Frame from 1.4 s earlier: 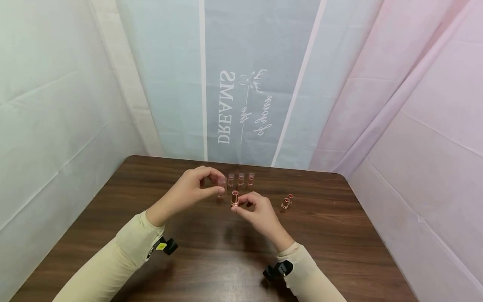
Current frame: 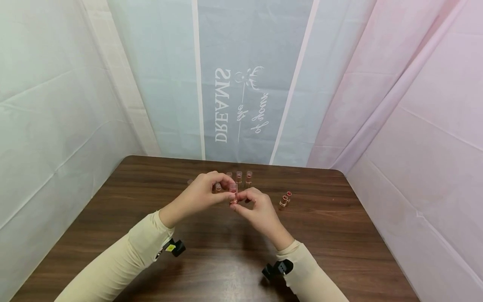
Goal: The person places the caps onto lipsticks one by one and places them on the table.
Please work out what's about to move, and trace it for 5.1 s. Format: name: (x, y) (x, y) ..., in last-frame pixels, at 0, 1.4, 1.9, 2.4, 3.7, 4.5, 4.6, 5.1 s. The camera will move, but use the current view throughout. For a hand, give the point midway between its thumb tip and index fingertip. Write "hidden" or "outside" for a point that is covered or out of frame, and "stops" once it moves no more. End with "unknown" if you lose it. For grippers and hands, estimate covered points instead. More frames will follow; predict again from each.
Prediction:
rose-gold lipstick tube: (233, 199) (238, 194) (240, 194) (233, 189) (228, 194) stops
clear lipstick cap: (233, 189) (241, 185) (244, 188) (235, 182) (228, 186) stops
left hand: (238, 195) (214, 196) (207, 189) (203, 187) (199, 183) (191, 181) (190, 181) (193, 184)
right hand: (234, 206) (239, 201) (241, 201) (235, 193) (232, 195) (281, 188) (286, 188) (297, 191)

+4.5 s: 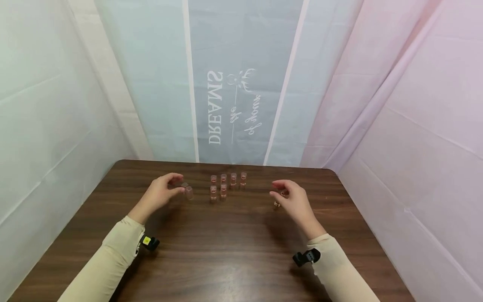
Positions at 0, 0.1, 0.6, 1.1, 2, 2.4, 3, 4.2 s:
rose-gold lipstick tube: (283, 196) (283, 196) (283, 196) (283, 196) (284, 193) (285, 182) (249, 190) (223, 201)
clear lipstick cap: (185, 186) (185, 186) (185, 186) (185, 187) (178, 180) (180, 183) (197, 186) (222, 183)
left hand: (185, 184) (185, 184) (188, 187) (188, 189) (182, 182) (184, 185) (201, 189) (227, 186)
right hand: (276, 189) (280, 188) (291, 191) (288, 199) (288, 199) (288, 187) (251, 197) (224, 209)

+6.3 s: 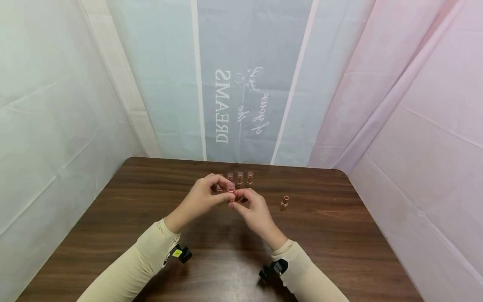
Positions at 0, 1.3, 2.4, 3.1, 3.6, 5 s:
rose-gold lipstick tube: (232, 197) (245, 181) (241, 192) stops
clear lipstick cap: (231, 188) (247, 174) (241, 186) stops
clear lipstick cap: (196, 189) (196, 189) (196, 189) (196, 188) (197, 189) (214, 189)
left hand: (237, 194) (207, 180) (200, 190) (200, 192) (201, 191) (220, 194)
right hand: (232, 202) (246, 186) (244, 194) (243, 194) (258, 181) (287, 209)

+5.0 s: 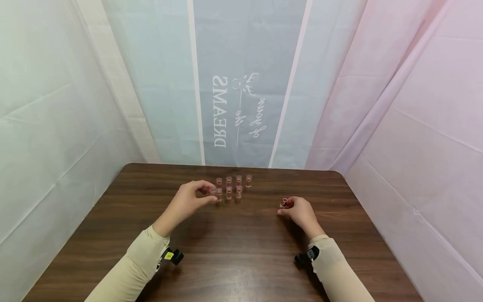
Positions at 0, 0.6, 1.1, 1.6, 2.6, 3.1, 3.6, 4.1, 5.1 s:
rose-gold lipstick tube: (284, 204) (281, 198) (254, 194) (239, 204) (235, 206) (235, 206) (236, 206) (237, 205) (246, 190)
clear lipstick cap: (214, 192) (218, 202) (227, 201) (229, 194) (233, 196) (235, 196) (236, 196) (236, 197) (248, 182)
left hand: (219, 197) (224, 209) (232, 207) (235, 198) (239, 201) (240, 201) (241, 200) (241, 202) (229, 199)
right hand: (286, 211) (284, 205) (257, 203) (241, 214) (236, 214) (237, 214) (238, 212) (238, 212) (248, 197)

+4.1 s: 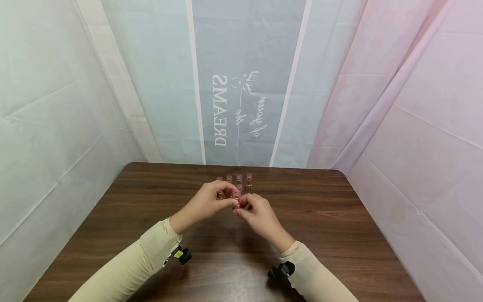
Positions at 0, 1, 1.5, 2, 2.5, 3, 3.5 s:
rose-gold lipstick tube: (236, 205) (246, 189) (252, 189) (251, 192) stops
clear lipstick cap: (235, 196) (248, 182) (254, 182) (252, 186) stops
left hand: (241, 201) (228, 198) (216, 196) (214, 199) (214, 200) (213, 203) (215, 205)
right hand: (238, 211) (248, 196) (254, 193) (254, 197) stops

